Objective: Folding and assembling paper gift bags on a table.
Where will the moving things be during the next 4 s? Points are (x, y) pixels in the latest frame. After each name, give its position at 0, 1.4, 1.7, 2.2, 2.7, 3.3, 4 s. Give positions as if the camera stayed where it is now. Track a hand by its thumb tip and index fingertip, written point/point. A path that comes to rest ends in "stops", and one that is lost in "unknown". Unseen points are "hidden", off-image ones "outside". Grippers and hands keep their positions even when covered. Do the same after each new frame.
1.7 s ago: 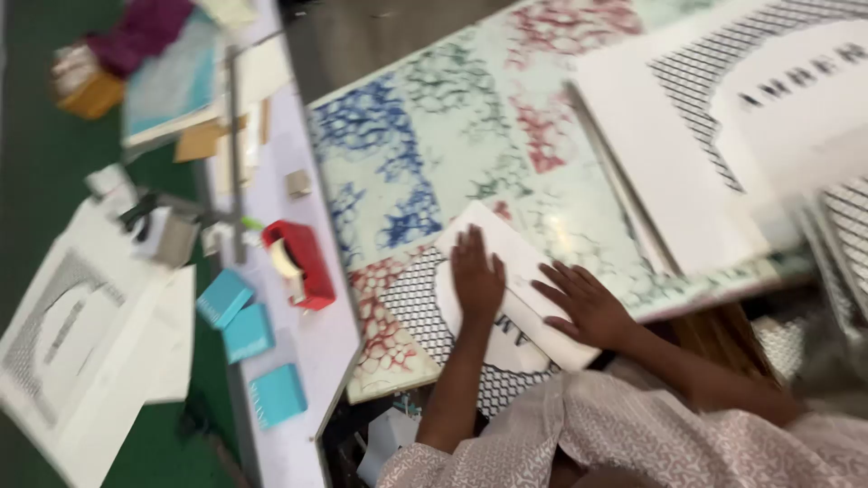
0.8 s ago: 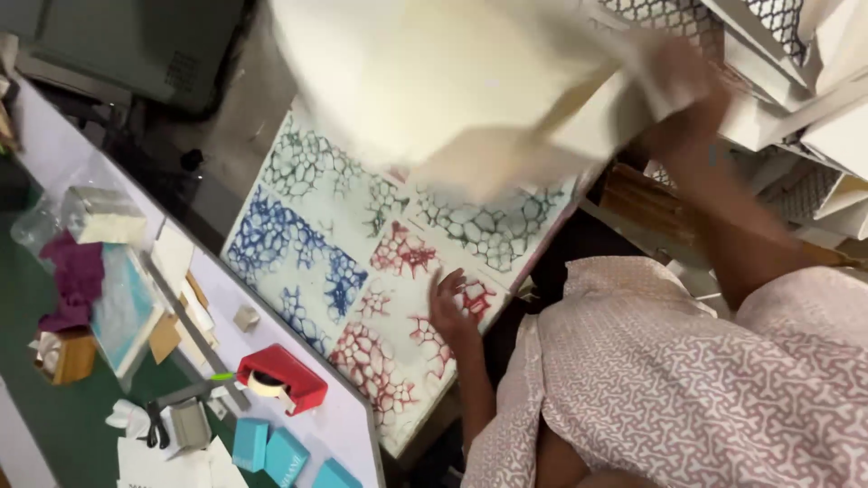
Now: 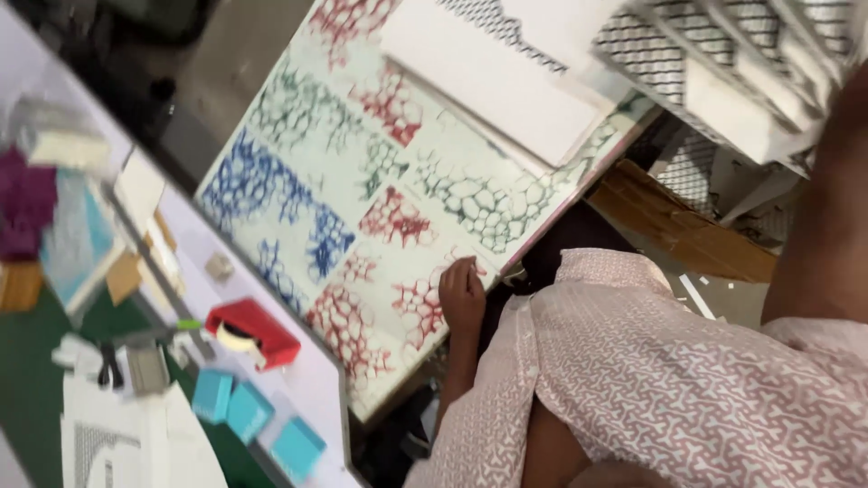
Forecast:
white AMBER paper bag with black lattice print: (509, 54) (437, 304) (433, 284) (393, 362) (288, 431) outside (266, 413)
left hand: (471, 269)/(472, 259) (357, 267)/(297, 264) (346, 253)/(295, 232) (339, 273)/(339, 274) (400, 385)/(371, 371) (469, 359)/(454, 362) (452, 316)/(446, 325)
right hand: (652, 91)/(673, 49) (492, 198)/(477, 184) (540, 142)/(552, 145) (480, 187)/(476, 136) (410, 273)/(434, 232) (451, 369)/(454, 338) (457, 268)/(476, 237)

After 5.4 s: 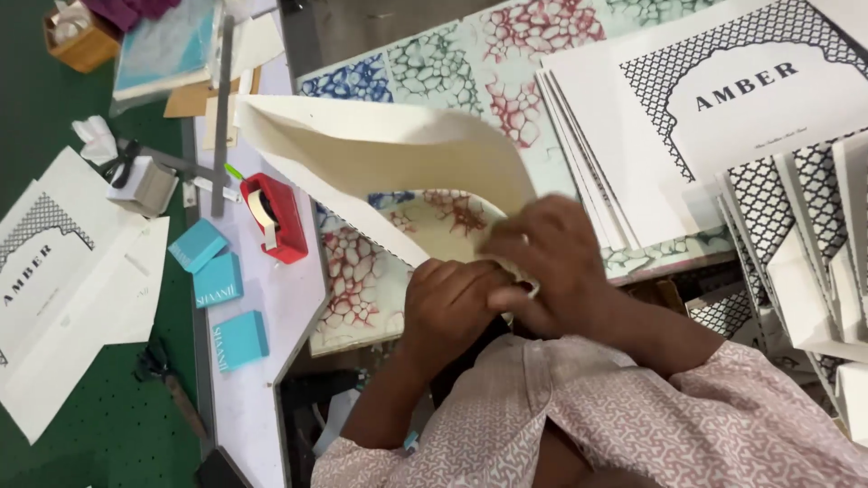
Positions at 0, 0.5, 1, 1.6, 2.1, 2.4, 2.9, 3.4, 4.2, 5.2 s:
white AMBER paper bag with black lattice print: (400, 190) (401, 211) (503, 254) (488, 266) (491, 263) (498, 256) (483, 282) (490, 274) (475, 172) (461, 216)
left hand: (509, 294)/(503, 281) (393, 263)/(358, 224) (370, 332)/(336, 256) (351, 320)/(334, 290) (337, 306)/(326, 286) (309, 288)/(291, 277) (474, 284)/(461, 259) (336, 287)/(328, 271) (361, 298)/(345, 262) (414, 261)/(376, 242)
right hand: (484, 300)/(487, 256) (517, 287)/(537, 265) (640, 196)/(627, 157) (646, 183)/(631, 176) (632, 195)/(624, 184) (696, 196)/(674, 182) (491, 279)/(497, 250) (626, 228)/(610, 209) (608, 208)/(594, 181) (527, 214)/(541, 181)

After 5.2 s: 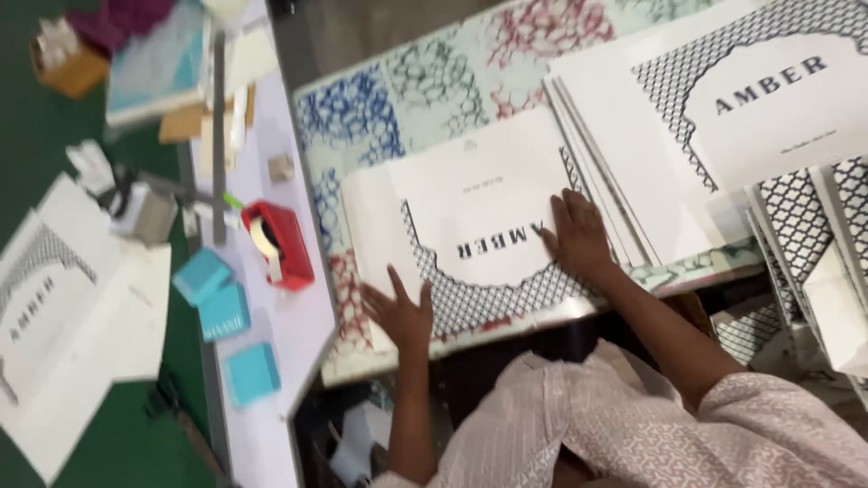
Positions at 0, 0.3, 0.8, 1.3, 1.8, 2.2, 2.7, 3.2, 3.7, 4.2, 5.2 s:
white AMBER paper bag with black lattice print: (475, 230) (476, 233) (484, 240) (490, 232) (505, 245) (494, 237) (476, 229) (487, 236) (477, 238) (481, 227) (468, 253)
left hand: (429, 279)/(389, 262) (426, 279)/(389, 261) (387, 204)/(345, 199) (423, 286)/(379, 280) (415, 300)/(383, 299) (426, 303)/(416, 296) (435, 216)/(407, 192) (433, 209)/(408, 186) (438, 218)/(406, 201) (419, 280)/(377, 279) (419, 237)/(380, 219)
right hand: (544, 224)/(558, 189) (522, 155)/(552, 119) (535, 209)/(556, 166) (568, 260)/(590, 219) (620, 219)/(627, 196) (579, 223)/(590, 225) (511, 263)/(522, 223) (495, 196)/(510, 154) (501, 308)/(517, 261) (536, 274)/(552, 243) (512, 353)/(498, 355)

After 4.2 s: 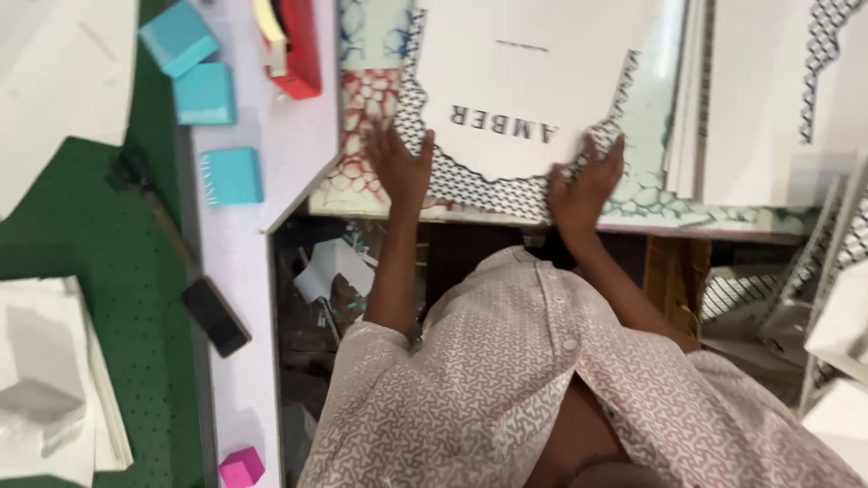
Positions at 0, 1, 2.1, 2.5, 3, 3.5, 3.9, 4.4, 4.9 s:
white AMBER paper bag with black lattice print: (518, 88) (489, 115) (475, 121) (465, 120) (476, 127) (519, 147) (515, 162) (501, 82) (479, 98)
left hand: (425, 131)/(377, 115) (438, 76)/(397, 34) (499, 143)/(467, 42) (426, 80)/(403, 67) (489, 96)/(474, 49) (553, 153)/(546, 148) (584, 193)/(562, 145) (579, 170)/(573, 148) (557, 193)/(551, 174)
right hand: (558, 165)/(592, 135) (505, 242)/(488, 238) (546, 113)/(541, 41) (465, 171)/(419, 117) (524, 235)/(533, 219) (601, 170)/(625, 130) (607, 200)/(603, 176) (531, 197)/(542, 182) (541, 216)/(547, 204)

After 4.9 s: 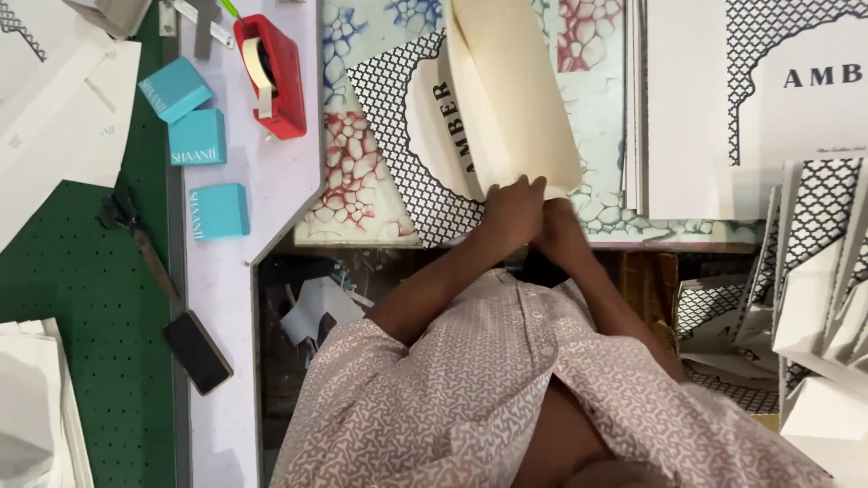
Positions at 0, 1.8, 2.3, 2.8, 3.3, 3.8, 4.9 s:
white AMBER paper bag with black lattice print: (468, 122) (454, 150) (483, 106) (470, 198) (497, 190) (490, 188) (489, 182)
left hand: (540, 206)/(535, 190) (518, 154)/(506, 121) (481, 132)/(487, 102) (473, 94)/(478, 61) (513, 79)/(510, 76) (506, 80)/(506, 80) (512, 91)/(505, 78)

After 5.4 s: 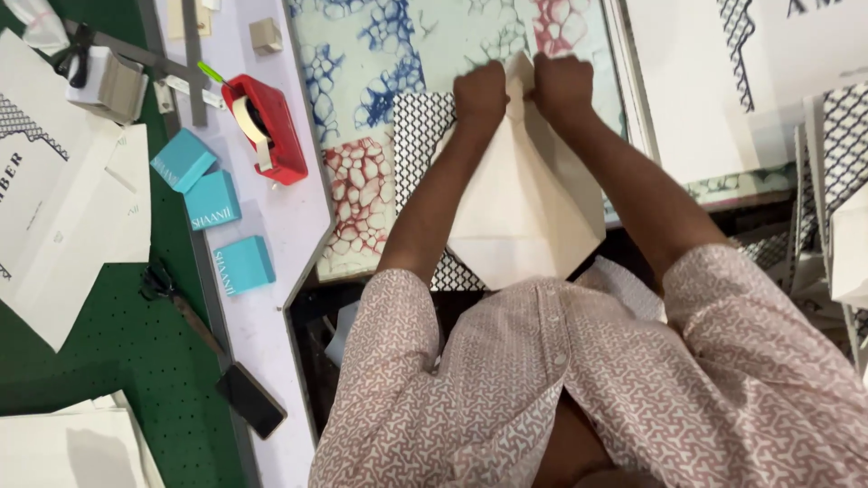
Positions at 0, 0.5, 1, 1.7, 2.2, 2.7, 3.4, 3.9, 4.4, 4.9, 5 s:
white AMBER paper bag with black lattice print: (502, 187) (486, 213) (493, 206) (506, 212) (499, 235) (535, 294) (526, 301) (524, 288) (527, 283) (527, 295) (527, 295)
left hand: (505, 92)/(493, 79) (514, 115)/(481, 82) (505, 140)/(484, 96) (489, 167)/(486, 155) (530, 226)/(528, 211) (548, 261)/(538, 260) (523, 275)/(511, 267) (526, 273)/(518, 259) (532, 262)/(529, 259) (520, 284)/(520, 276) (518, 289)/(518, 280)
right hand: (526, 100)/(542, 76) (499, 121)/(524, 80) (516, 126)/(527, 89) (532, 153)/(552, 156) (562, 212)/(578, 177) (598, 247)/(596, 242) (563, 289)/(560, 259) (569, 268)/(566, 251) (573, 268)/(562, 252) (554, 291)/(550, 273) (555, 287)/(551, 273)

